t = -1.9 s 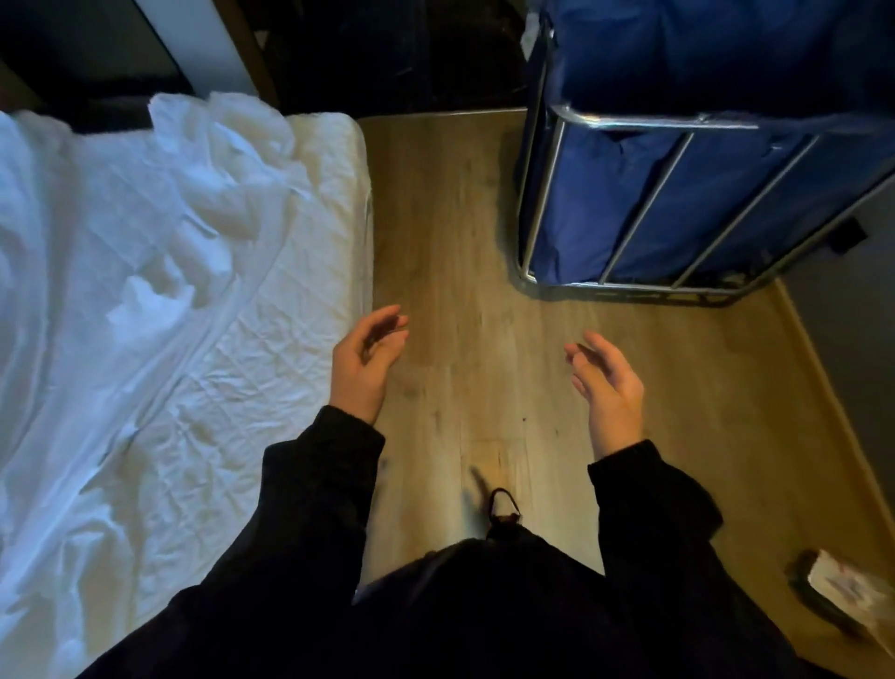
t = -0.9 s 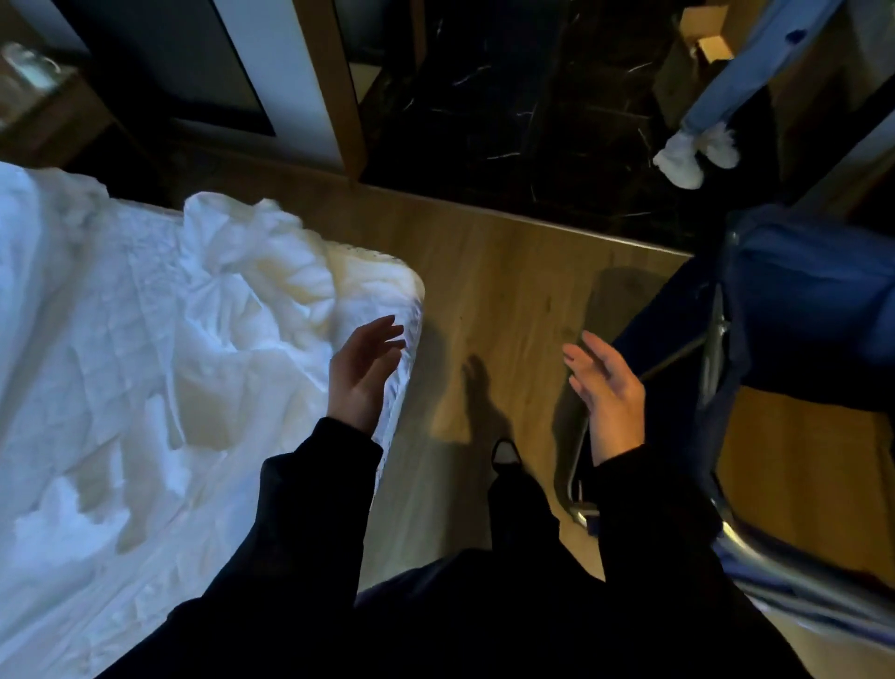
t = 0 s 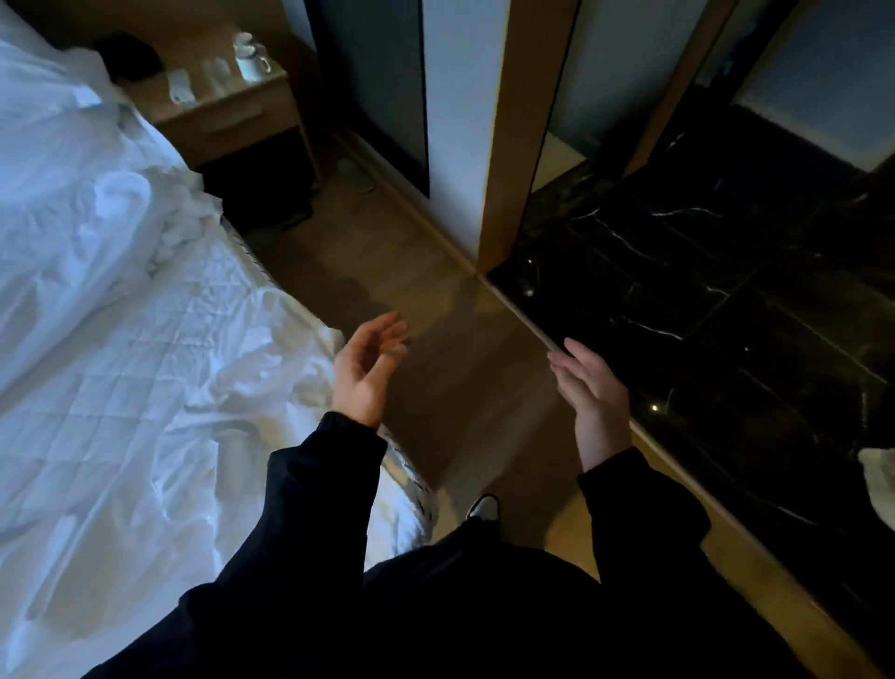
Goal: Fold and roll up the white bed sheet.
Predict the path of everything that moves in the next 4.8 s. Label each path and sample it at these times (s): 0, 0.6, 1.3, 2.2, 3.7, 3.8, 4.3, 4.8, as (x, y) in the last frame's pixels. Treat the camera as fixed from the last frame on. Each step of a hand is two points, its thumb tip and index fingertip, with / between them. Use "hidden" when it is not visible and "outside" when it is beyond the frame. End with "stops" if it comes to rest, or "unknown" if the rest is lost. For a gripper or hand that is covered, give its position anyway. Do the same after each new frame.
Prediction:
white bed sheet: (70, 266) (70, 266) (70, 266) (70, 266) (35, 291) (7, 289) outside (25, 266)
left hand: (407, 350)/(399, 317) (342, 151)/(331, 137) (159, 79)/(139, 72) (16, 121)/(2, 125) (137, 203)/(136, 214) (114, 191)/(114, 202) (68, 188)/(88, 190) (139, 246)/(137, 276)
right hand: (558, 365)/(558, 337) (448, 121)/(441, 113) (224, 33)/(216, 36) (71, 119)/(53, 123) (166, 206)/(155, 211) (137, 201)/(137, 206) (95, 193)/(85, 208) (2, 135)/(6, 142)

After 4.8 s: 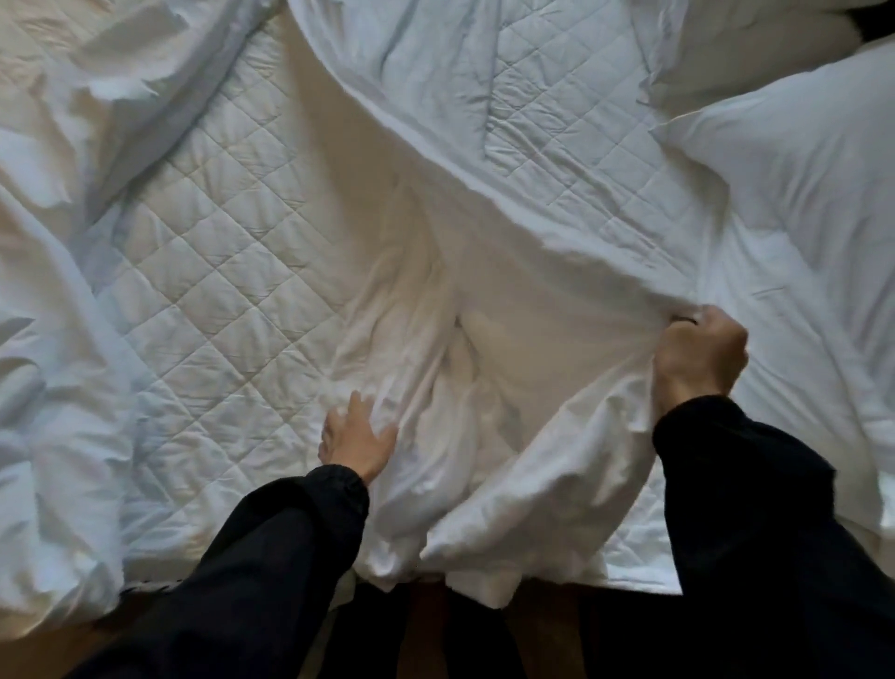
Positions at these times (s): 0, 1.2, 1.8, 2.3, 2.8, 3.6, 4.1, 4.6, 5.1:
white bed sheet: (475, 266) (424, 256) (378, 247) (338, 252) (351, 265) (356, 275) (360, 298) (353, 287) (345, 297)
left hand: (395, 423)/(355, 392) (293, 365)/(300, 380) (219, 417)/(199, 423) (94, 444)/(113, 457) (226, 471)/(207, 466) (282, 576)/(279, 568) (271, 627)/(283, 575) (215, 578)/(176, 540) (235, 544)/(237, 559)
right hand: (692, 329)/(678, 328) (417, 367)/(414, 375) (341, 395)/(335, 412) (309, 423)/(302, 437) (305, 449)/(314, 412) (443, 467)/(458, 450) (423, 518)/(433, 512) (317, 576)/(354, 529) (224, 634)/(228, 619)

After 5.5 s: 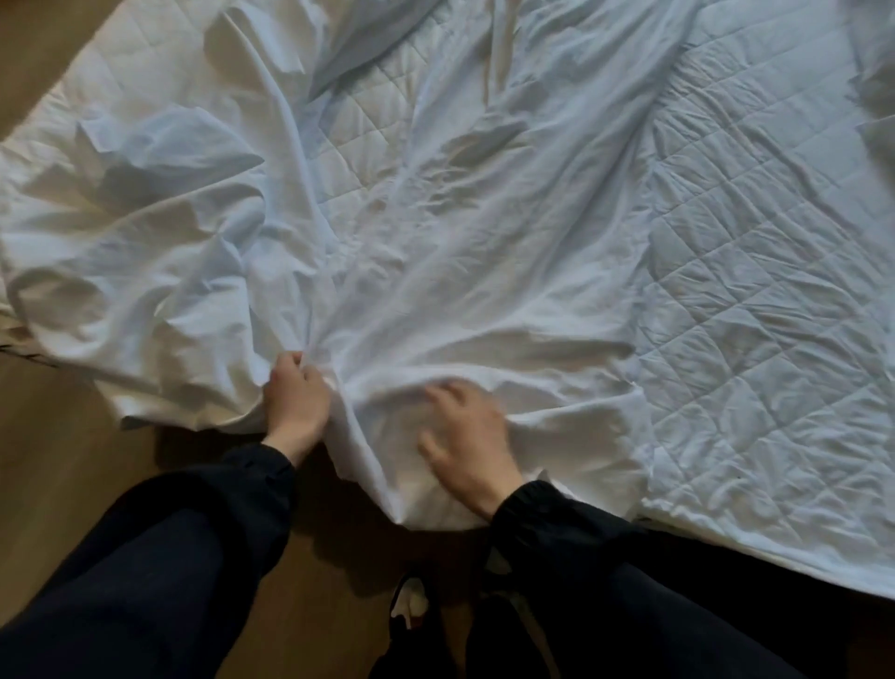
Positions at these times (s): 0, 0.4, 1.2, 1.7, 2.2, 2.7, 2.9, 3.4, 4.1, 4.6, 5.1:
white bed sheet: (496, 231) (514, 248) (520, 276) (549, 263) (546, 272) (550, 287) (545, 280) (540, 288) (549, 280) (585, 205) (638, 36)
left hand: (313, 365)/(306, 361) (468, 432)/(460, 366) (443, 430)/(442, 370) (424, 378)/(386, 325) (480, 413)/(459, 382) (429, 431)/(426, 439) (429, 471)/(421, 460) (391, 469)/(372, 451) (400, 428)/(396, 432) (450, 321)/(446, 312) (504, 114)/(458, 118)
right hand: (422, 426)/(424, 385) (577, 404)/(627, 391) (576, 451)/(602, 444) (682, 458)/(696, 457) (622, 402)/(686, 398) (653, 438)/(658, 451) (625, 453)/(653, 446) (625, 500)/(643, 486) (612, 516)/(617, 504) (726, 399)/(691, 396) (765, 152)/(727, 153)

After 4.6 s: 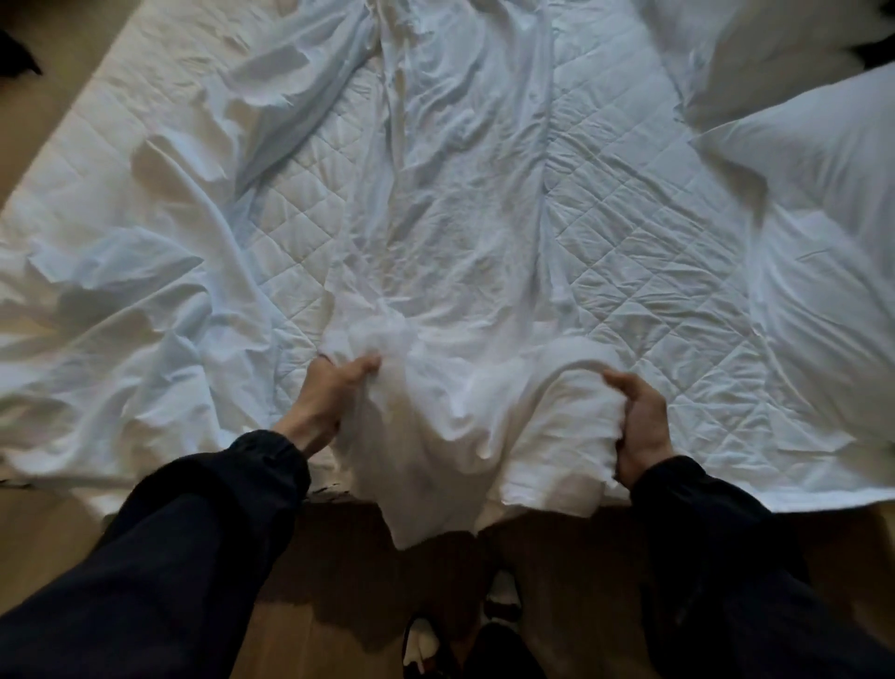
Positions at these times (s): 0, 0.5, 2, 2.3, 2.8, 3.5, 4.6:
white bed sheet: (461, 252) (477, 122) (467, 190) (473, 196) (460, 263) (464, 163) (471, 207)
left hand: (381, 361)/(377, 354) (392, 193)/(358, 199) (409, 286)/(429, 275) (413, 299)/(429, 293) (399, 405)/(412, 393) (399, 215)/(406, 174) (424, 303)/(442, 279)
right hand: (597, 375)/(572, 378) (589, 187)/(565, 192) (502, 257)/(489, 256) (520, 277)/(504, 270) (510, 402)/(492, 394) (510, 203)/(500, 178) (511, 292)/(496, 291)

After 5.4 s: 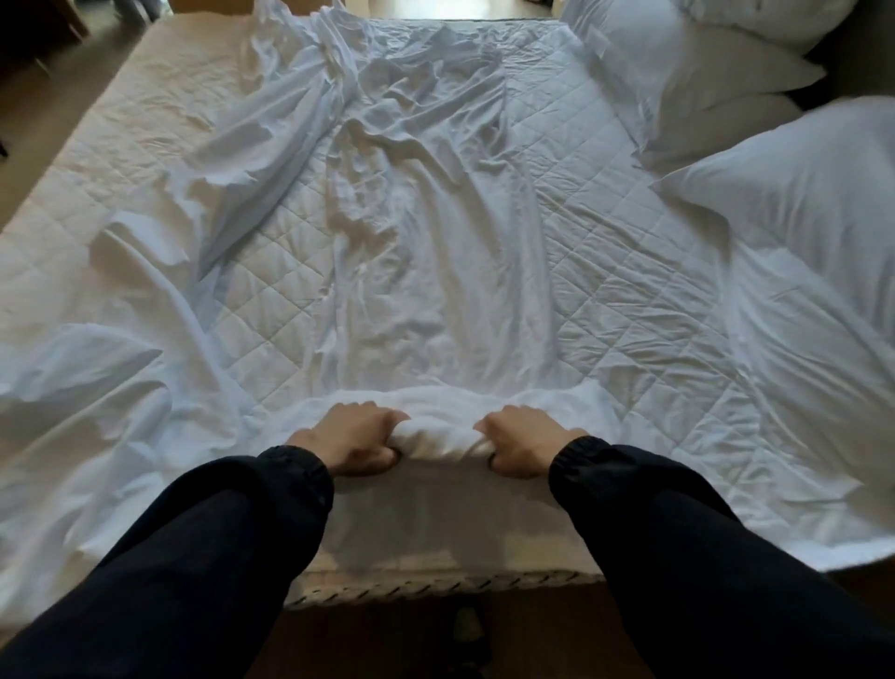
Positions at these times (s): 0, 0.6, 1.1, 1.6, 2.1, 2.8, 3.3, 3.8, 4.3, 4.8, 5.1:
white bed sheet: (441, 329) (438, 279) (440, 301) (452, 324) (448, 414) (449, 302) (445, 291) (446, 304) (452, 352) (452, 403) (451, 343)
left hand: (392, 452)/(405, 437) (408, 384)/(410, 328) (391, 378)/(411, 327) (397, 398)/(419, 359) (384, 527)/(419, 487) (387, 313)/(402, 297) (423, 399)/(425, 321) (390, 363)/(429, 320) (389, 427)/(435, 383) (395, 467)/(432, 423) (393, 365)/(408, 327)
right hand: (498, 455)/(480, 449) (468, 378)/(464, 320) (500, 397)/(476, 353) (499, 386)/(483, 379) (512, 509)/(489, 500) (526, 326)/(512, 319) (478, 408)/(465, 332) (489, 363)/(471, 334) (500, 419)/(485, 405) (514, 466)/(494, 453) (507, 362)/(492, 346)

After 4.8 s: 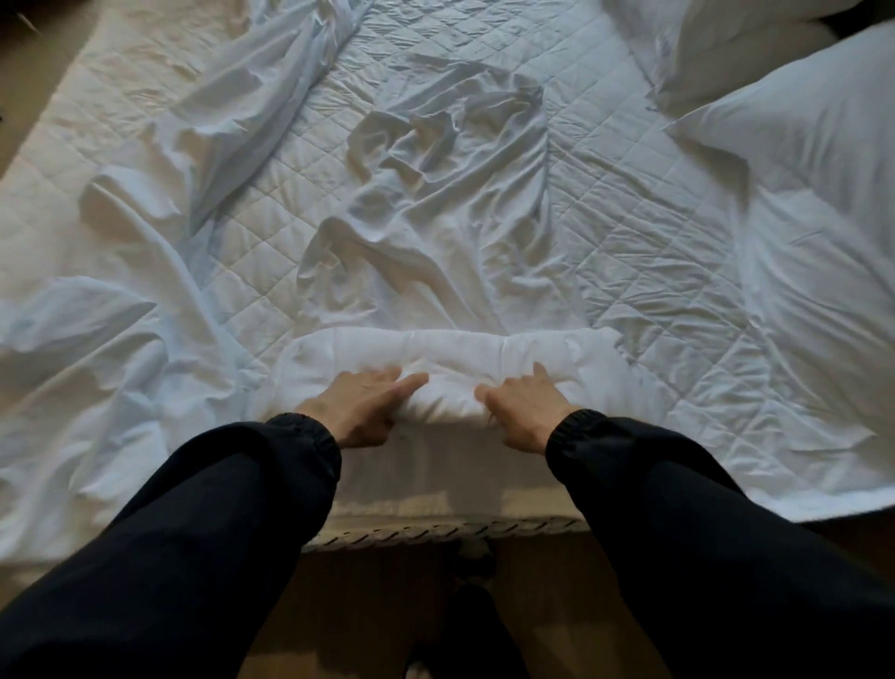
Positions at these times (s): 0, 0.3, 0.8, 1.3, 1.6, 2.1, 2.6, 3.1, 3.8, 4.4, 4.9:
white bed sheet: (447, 350) (447, 289) (458, 235) (456, 247) (461, 251) (466, 350) (459, 334) (468, 253) (463, 251) (459, 255) (458, 306)
left hand: (390, 414)/(428, 372) (387, 312)/(402, 273) (425, 321)/(421, 251) (398, 312)/(426, 256) (395, 315)/(430, 266) (390, 422)/(432, 367) (399, 374)/(417, 332) (401, 262)/(426, 210) (438, 303)/(431, 232) (408, 312)/(444, 245) (406, 370)/(446, 298)
right hand: (511, 413)/(490, 400) (505, 308)/(490, 292) (485, 321)/(476, 256) (499, 303)/(478, 269) (510, 298)/(484, 283) (513, 413)/(496, 399) (520, 368)/(502, 358) (525, 251)/(496, 210) (480, 292)/(482, 253) (499, 297)/(474, 264) (496, 347)/(473, 320)

